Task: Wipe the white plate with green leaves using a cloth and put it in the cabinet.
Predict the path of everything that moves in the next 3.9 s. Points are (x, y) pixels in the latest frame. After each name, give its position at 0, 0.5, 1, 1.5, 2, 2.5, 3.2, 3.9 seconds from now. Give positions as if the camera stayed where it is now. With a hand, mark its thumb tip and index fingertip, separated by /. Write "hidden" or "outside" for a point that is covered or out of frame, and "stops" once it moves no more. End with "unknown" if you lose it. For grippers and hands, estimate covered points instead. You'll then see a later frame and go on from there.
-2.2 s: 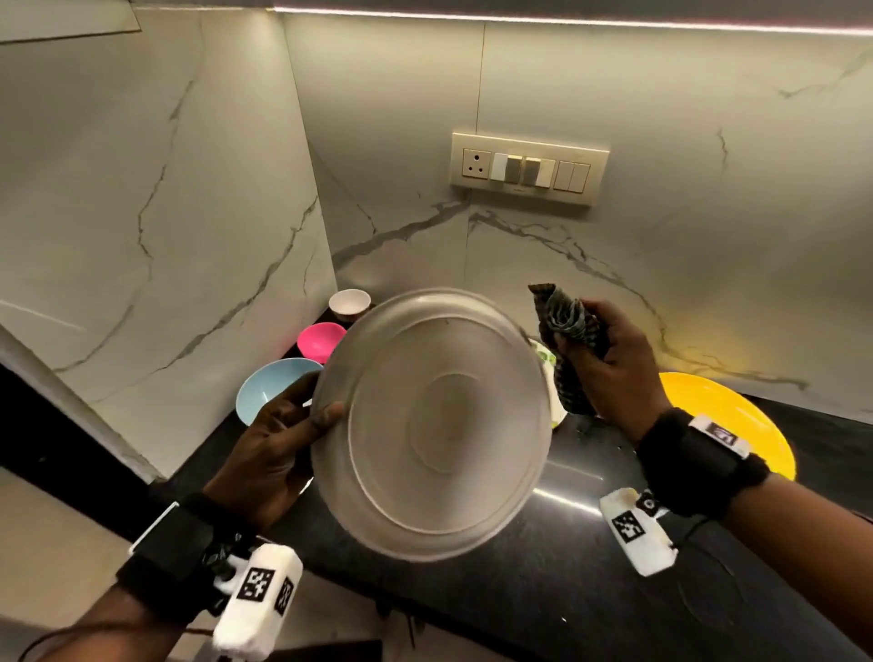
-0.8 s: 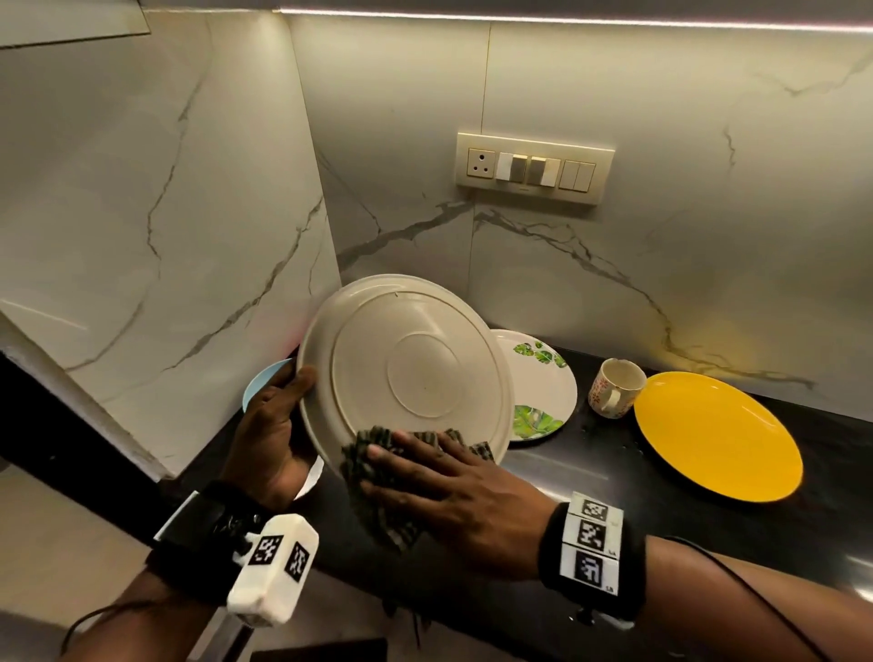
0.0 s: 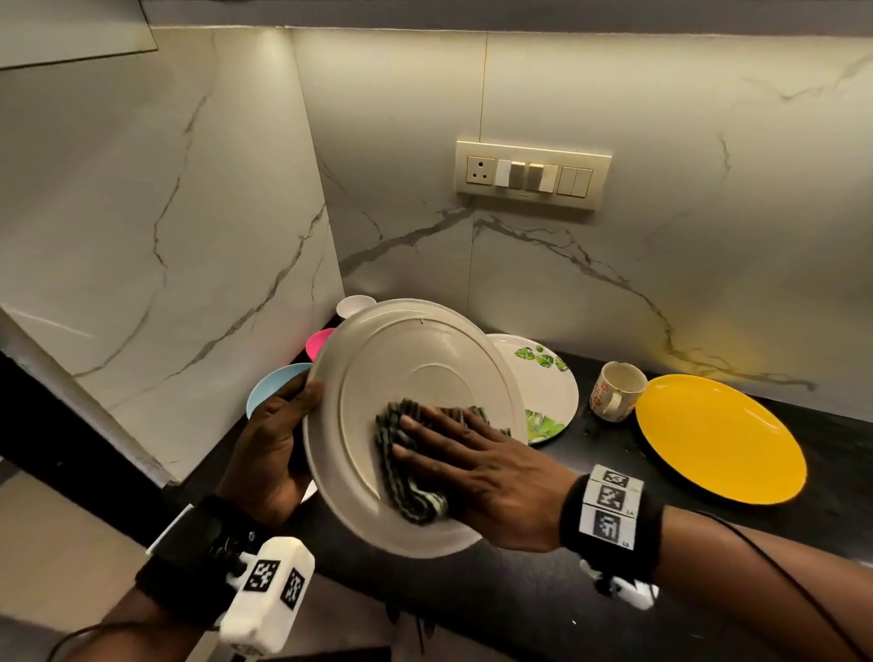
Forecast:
plain white plate: (416, 423) (427, 436) (394, 389) (380, 332) (366, 342) (382, 364) (387, 310) (294, 11)
checkered cloth: (413, 461) (445, 345) (488, 378) (446, 458) (499, 481) (525, 528) (543, 535) (543, 535)
left hand: (318, 385)/(340, 364) (336, 391)/(358, 370) (297, 367)/(315, 340) (306, 344)/(309, 314) (303, 352)/(304, 320) (308, 370)/(316, 336) (225, 271)/(259, 260) (111, 95)/outside
right hand: (445, 495)/(406, 439) (459, 381)/(446, 325) (485, 384)/(482, 341) (447, 461)/(421, 419) (497, 478)/(469, 458) (526, 557)/(510, 505) (503, 340)/(480, 291) (523, 96)/outside

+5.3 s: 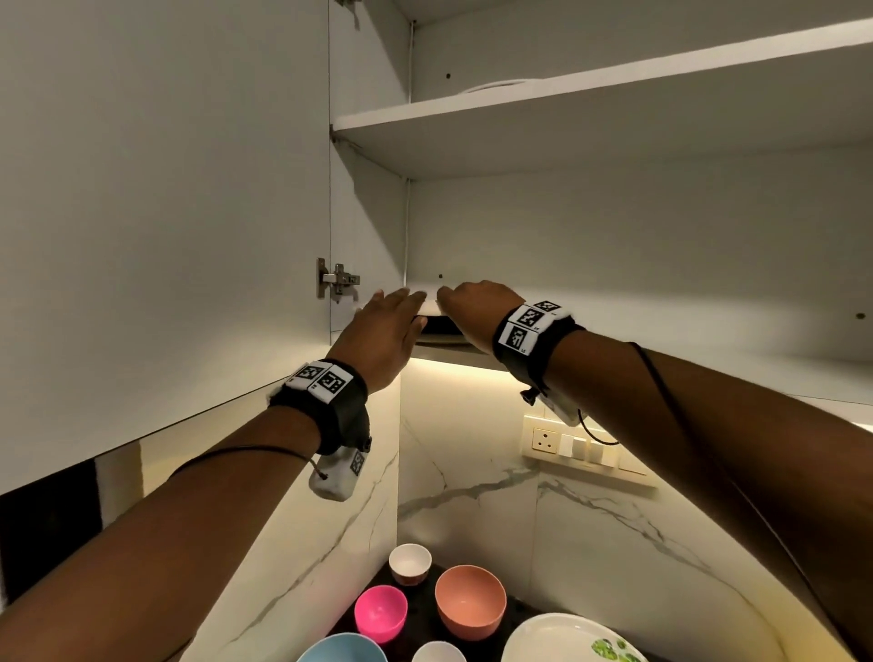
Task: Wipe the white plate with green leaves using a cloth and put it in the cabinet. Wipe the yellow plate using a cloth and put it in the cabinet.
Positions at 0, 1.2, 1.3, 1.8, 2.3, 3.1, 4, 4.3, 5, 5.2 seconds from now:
white plate with green leaves: (573, 644) (573, 644) (573, 644) (573, 644) (573, 644) (706, 646) (687, 632) (697, 631) (695, 640) (688, 637)
left hand: (419, 320)/(420, 296) (425, 355)/(421, 317) (429, 392)/(426, 353) (456, 643)/(460, 601) outside outside outside outside outside outside/(510, 661)
right hand: (462, 310)/(454, 301) (468, 350)/(463, 332) (486, 395)/(477, 367) outside outside outside outside outside outside outside

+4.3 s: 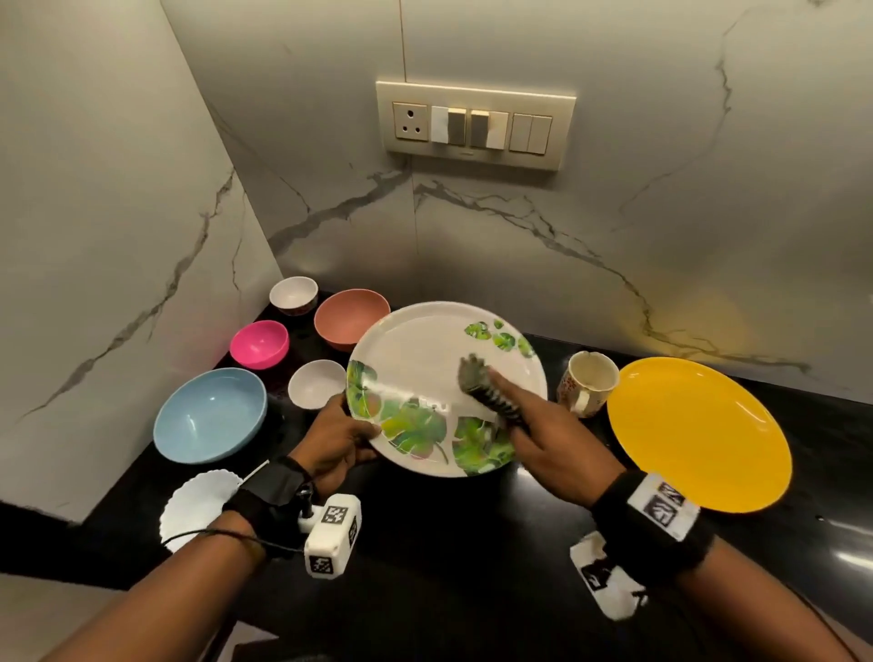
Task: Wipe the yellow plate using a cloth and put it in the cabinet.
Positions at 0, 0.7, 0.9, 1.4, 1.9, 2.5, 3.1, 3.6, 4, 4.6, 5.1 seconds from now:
checkered cloth: (491, 392) (441, 384) (347, 409) (430, 425) (386, 338) (240, 412) (319, 462) (391, 380) (516, 334) (367, 307) (221, 388)
white plate with green leaves: (445, 389) (405, 407) (409, 395) (371, 414) (404, 447) (352, 382) (350, 367) (345, 374) (375, 355) (376, 453) (351, 441)
left hand: (378, 435)/(378, 400) (330, 454)/(334, 400) (327, 444)/(334, 388) (291, 458)/(302, 402) (318, 480)/(333, 421) (266, 435)/(282, 374) (264, 406)/(268, 361) (264, 362)/(296, 360) (222, 360)/(242, 336) (262, 399)/(287, 370) (252, 396)/(272, 370)
right hand: (507, 422)/(483, 370) (453, 426)/(433, 375) (382, 458)/(344, 398) (456, 468)/(430, 416) (397, 379)/(389, 323) (288, 458)/(264, 393) (378, 500)/(334, 447) (424, 389)/(411, 369) (522, 315)/(505, 285) (407, 336)/(393, 274) (316, 423)/(263, 361)

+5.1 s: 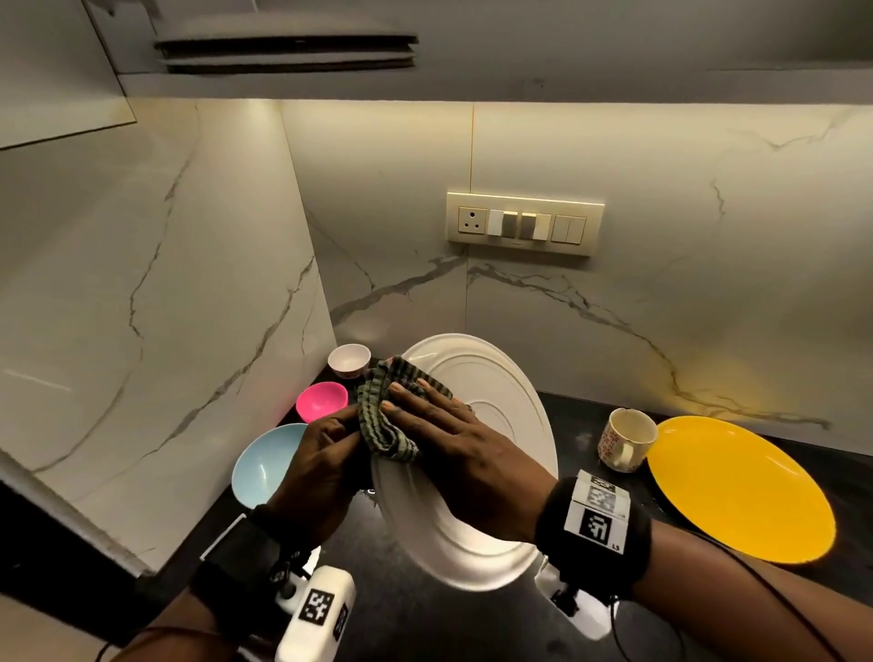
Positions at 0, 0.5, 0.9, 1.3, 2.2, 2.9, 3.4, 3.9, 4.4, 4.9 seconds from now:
checkered cloth: (393, 407) (439, 516) (504, 387) (454, 354) (468, 479) (542, 480) (551, 538) (562, 550) stops
white plate with green leaves: (467, 461) (435, 414) (460, 445) (467, 444) (393, 373) (385, 389) (387, 389) (363, 342) (244, 310) outside
left hand: (385, 424)/(405, 402) (340, 402)/(354, 383) (365, 412)/(383, 387) (376, 407)/(393, 379) (337, 372)/(339, 349) (321, 392)/(326, 366) (303, 388)/(309, 360) (211, 341)/(242, 317) outside/(52, 285) outside
right hand: (428, 451)/(393, 397) (485, 540)/(434, 502) (519, 429)/(504, 376) (469, 394)/(454, 338) (461, 469)/(443, 471) (546, 492)/(534, 487) (531, 572)/(539, 515) (496, 406)/(468, 358) (420, 298)/(372, 262) outside

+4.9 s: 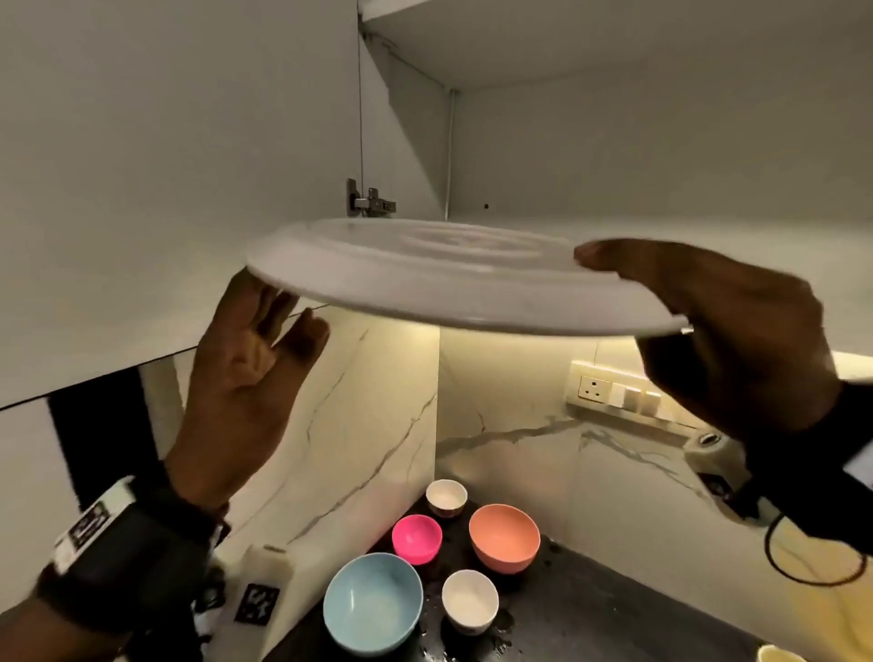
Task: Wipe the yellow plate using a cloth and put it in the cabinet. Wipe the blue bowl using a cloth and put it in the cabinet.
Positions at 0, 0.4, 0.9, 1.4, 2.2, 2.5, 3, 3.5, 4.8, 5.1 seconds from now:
white plate with green leaves: (464, 277) (459, 194) (466, 211) (464, 237) (480, 245) stops
left hand: (322, 332)/(298, 263) (395, 231)/(352, 153) (436, 219)/(441, 195) (429, 241)/(429, 236) (456, 250)/(452, 217) (494, 369)/(496, 341) (575, 598)/(579, 575) outside outside outside
right hand: (649, 292)/(604, 253) (567, 195)/(529, 169) (515, 208)/(490, 195) (483, 249)/(481, 225) (473, 238)/(472, 200) (552, 412)/(541, 349) outside outside outside outside

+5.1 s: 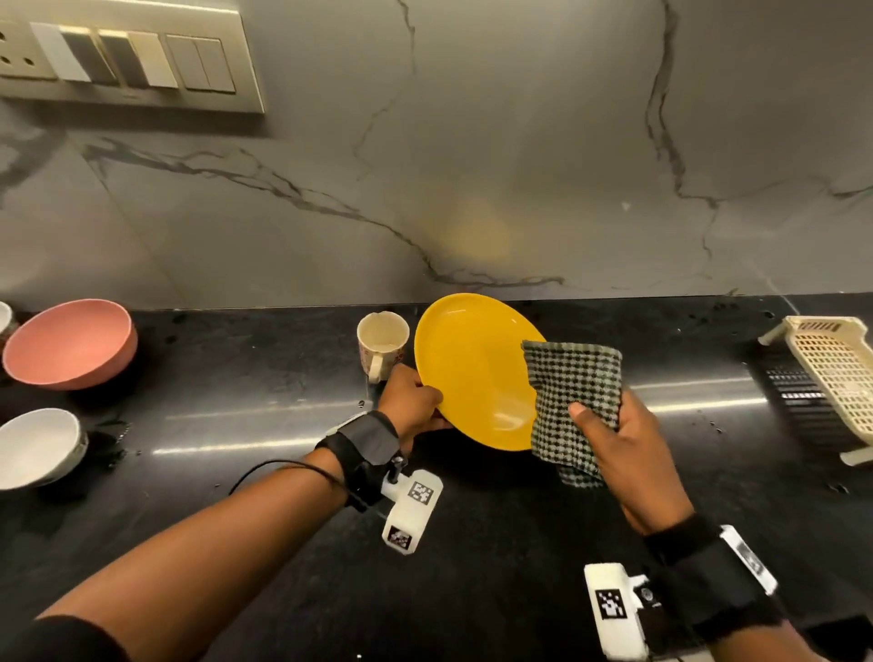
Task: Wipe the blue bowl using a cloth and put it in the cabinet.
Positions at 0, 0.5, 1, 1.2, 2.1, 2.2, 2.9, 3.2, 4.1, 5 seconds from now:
checkered cloth: (573, 407) (368, 422) (344, 382) (283, 330) (178, 490) (230, 434) (107, 509) (90, 469) (178, 322) (87, 526)
yellow plate: (484, 371) (386, 370) (212, 450) (174, 487) (33, 498) (17, 515) outside outside outside outside
left hand: (440, 399)/(442, 391) (308, 411)/(311, 367) (154, 482)/(159, 405) (118, 512)/(132, 426) outside/(19, 437) outside/(19, 439) outside outside outside outside
right hand: (577, 404)/(577, 383) (360, 493)/(332, 429) (345, 443)/(332, 377) (276, 398)/(275, 322) (233, 554)/(179, 495) (265, 502)/(228, 438) (144, 566)/(59, 518) (88, 511)/(52, 462) (180, 345)/(179, 272) (146, 582)/(70, 525)

